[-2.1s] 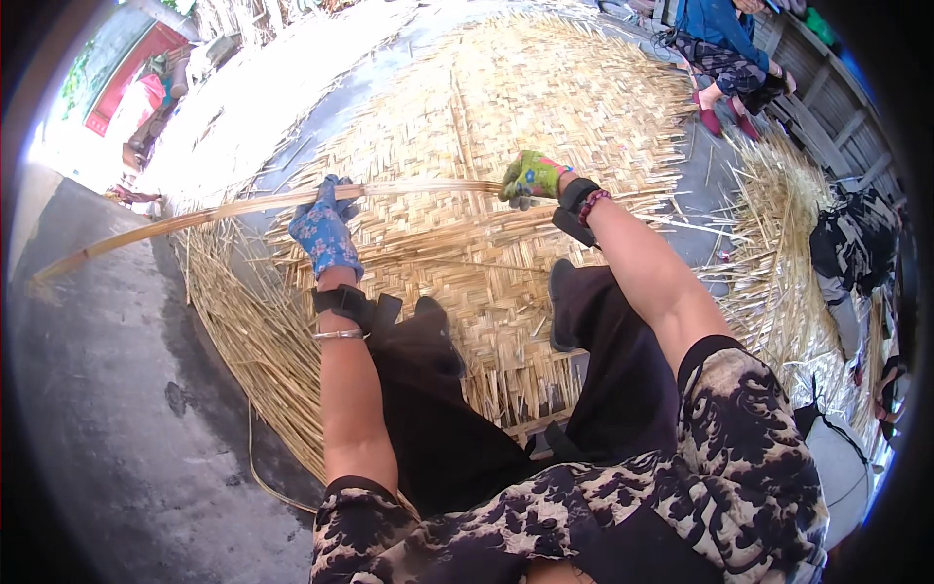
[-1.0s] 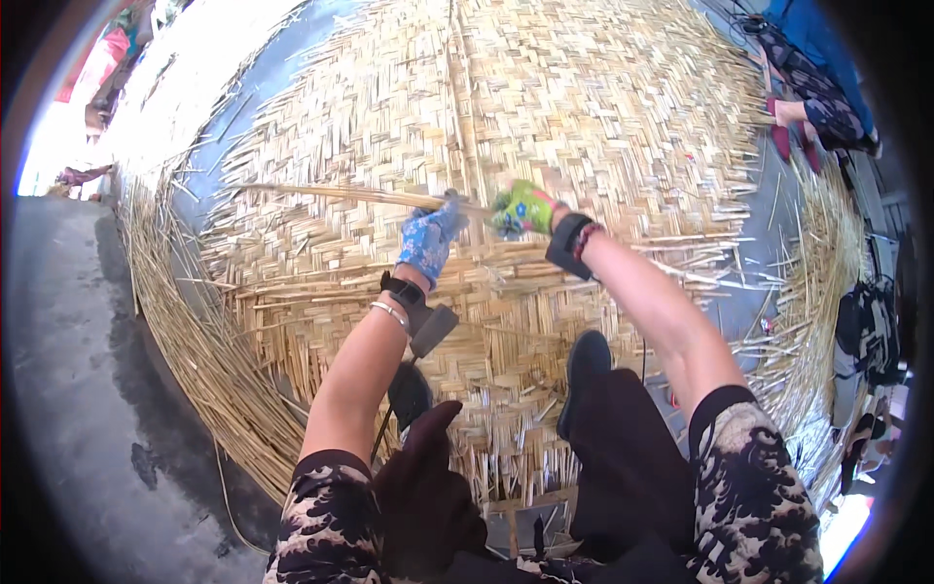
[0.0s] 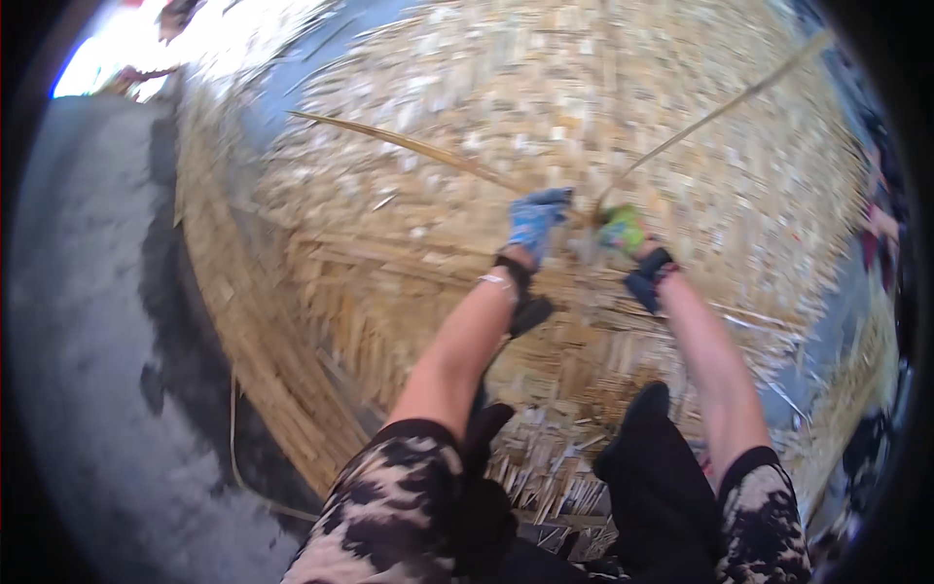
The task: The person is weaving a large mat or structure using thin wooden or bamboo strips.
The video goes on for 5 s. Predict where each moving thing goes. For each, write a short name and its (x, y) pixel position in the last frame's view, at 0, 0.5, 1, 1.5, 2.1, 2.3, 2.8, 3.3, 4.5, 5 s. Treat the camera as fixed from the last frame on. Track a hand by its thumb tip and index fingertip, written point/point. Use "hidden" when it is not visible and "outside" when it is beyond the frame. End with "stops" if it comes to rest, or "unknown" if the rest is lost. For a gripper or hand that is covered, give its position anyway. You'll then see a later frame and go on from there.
long thin bamboo strip: (579, 218) (553, 237) (550, 240) (551, 253) (586, 256) (586, 258) (567, 243) stops
long thin bamboo strip: hidden hidden hidden hidden hidden hidden hidden hidden (292, 346) (577, 120)
left hand: (568, 207)/(571, 195) (507, 223)/(505, 211) (466, 214)/(467, 213) (462, 226)/(459, 224) (581, 259)/(565, 252) (585, 262)/(574, 264) (350, 378)/(352, 384) (378, 436)/(374, 440) (140, 128)/(158, 113) (322, 155)/(338, 137)
right hand: (602, 232)/(603, 219) (628, 249)/(635, 242) (625, 242)/(625, 242) (612, 260)/(621, 253) (606, 257)/(618, 248) (607, 250)/(612, 245) (618, 256)/(623, 240) (593, 306)/(592, 292) (338, 422)/(338, 409) (781, 213)/(774, 169)

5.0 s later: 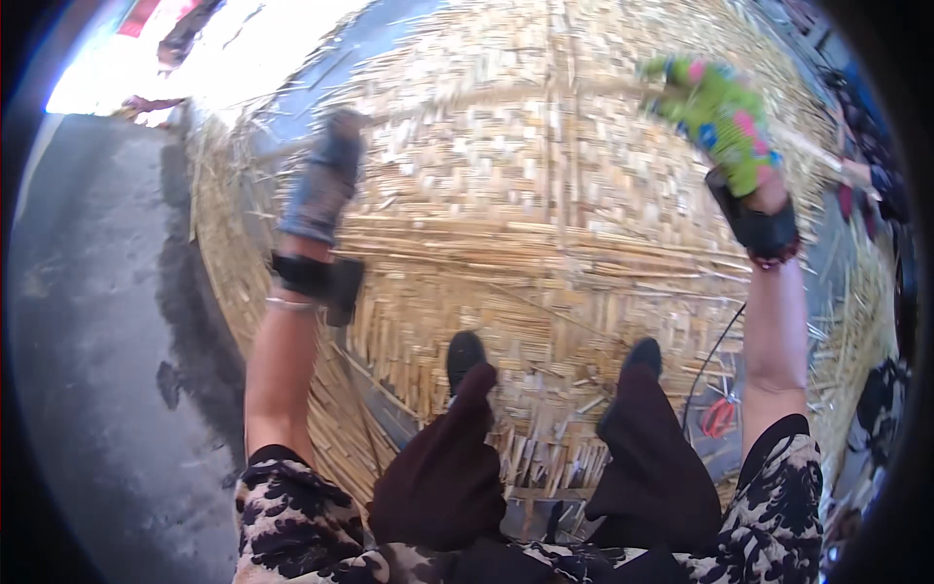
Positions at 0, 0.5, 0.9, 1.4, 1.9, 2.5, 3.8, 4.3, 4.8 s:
long thin bamboo strip: (511, 92) (566, 283) (564, 289) (544, 304) (540, 314) (539, 312) (537, 310) (543, 296) (567, 195)
left hand: (349, 137)/(358, 127) (533, 257)/(538, 258) (544, 278)/(547, 274) (528, 295)/(528, 291) (524, 301)/(526, 292) (523, 298)/(521, 304) (518, 295)/(517, 289) (523, 281)/(522, 283) (548, 219)/(548, 208)
right hand: (657, 112)/(650, 89) (598, 299)/(591, 303) (588, 305)/(582, 305) (565, 313)/(558, 309) (561, 314)/(549, 318) (562, 318)/(554, 317) (554, 322)/(555, 314) (562, 308)/(558, 311) (594, 198)/(585, 187)

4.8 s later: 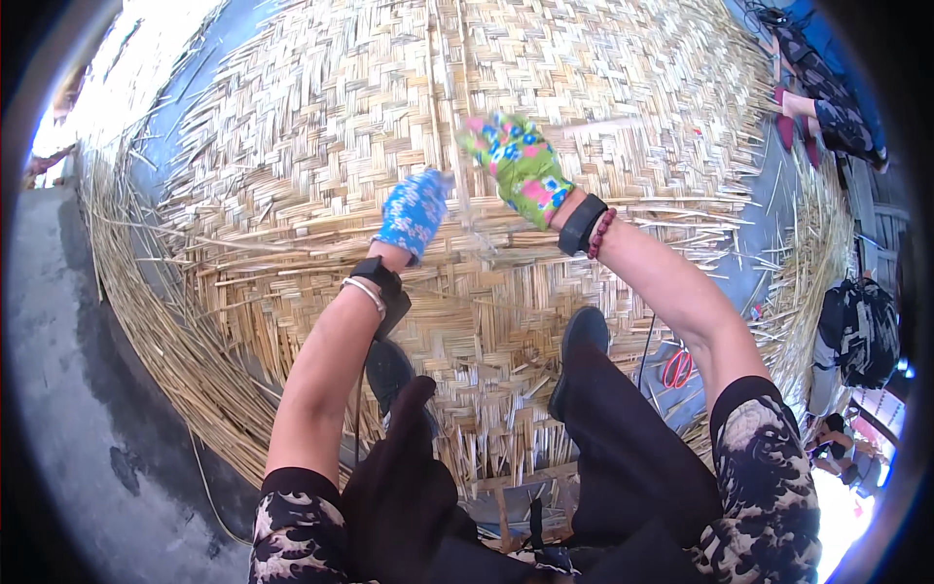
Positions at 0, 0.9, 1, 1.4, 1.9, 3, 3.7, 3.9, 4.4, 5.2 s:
long thin bamboo strip: (464, 164) (450, 174) (454, 152) (481, 170) (473, 171) (448, 183) (462, 191) (463, 193) (469, 184) (469, 184)
left hand: (446, 196)/(443, 182) (429, 155)/(436, 160) (433, 165)/(440, 169) (428, 184)/(422, 182) (421, 182)/(409, 175) (398, 194)/(399, 190) (420, 192)/(409, 184) (425, 199)/(413, 191) (284, 307)/(286, 307) (316, 447)/(312, 455)
right hand: (498, 163)/(485, 152) (461, 149)/(447, 138) (464, 142)/(454, 129) (535, 146)/(531, 152) (517, 162)/(525, 163) (500, 167)/(499, 163) (497, 184)/(498, 178) (502, 189)/(510, 183) (490, 223)/(473, 191) (485, 314)/(474, 306)

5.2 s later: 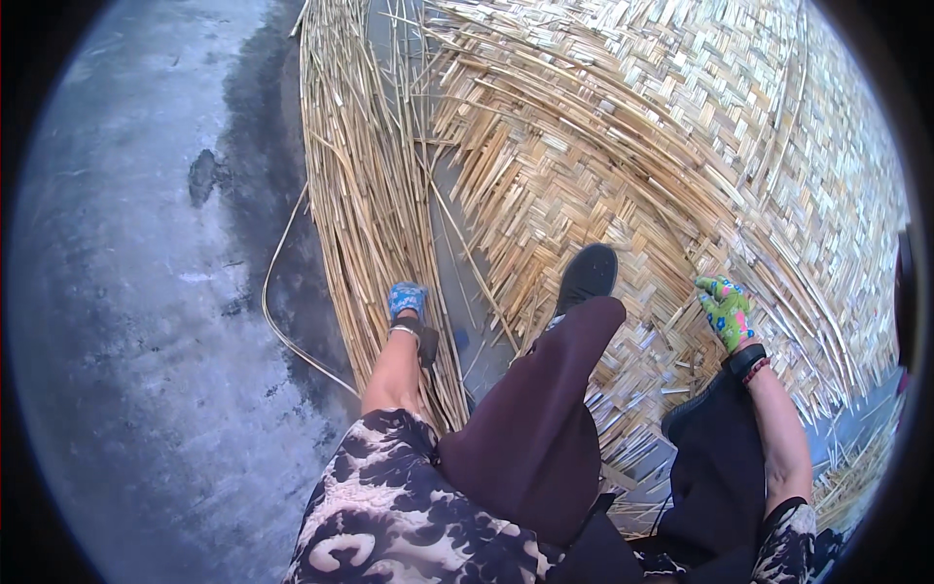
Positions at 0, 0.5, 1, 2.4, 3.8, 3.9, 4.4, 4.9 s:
long thin bamboo strip: hidden (657, 192) (716, 358) (772, 180) (747, 197) (748, 201) (741, 216) (749, 232)
left hand: (429, 290)/(417, 294) (648, 283)/(664, 261) (622, 313)/(620, 300) (700, 87)/(703, 77) (734, 170)/(735, 169) (739, 183)/(738, 182) (741, 201)/(739, 202) (737, 223)/(735, 223)
right hand: (705, 299)/(701, 286) (705, 197)/(654, 172) (840, 436)/(845, 423) (809, 291)/(805, 279) (759, 222)/(753, 215) (760, 222)/(754, 216) (749, 241)/(750, 232) (759, 239)/(749, 230)

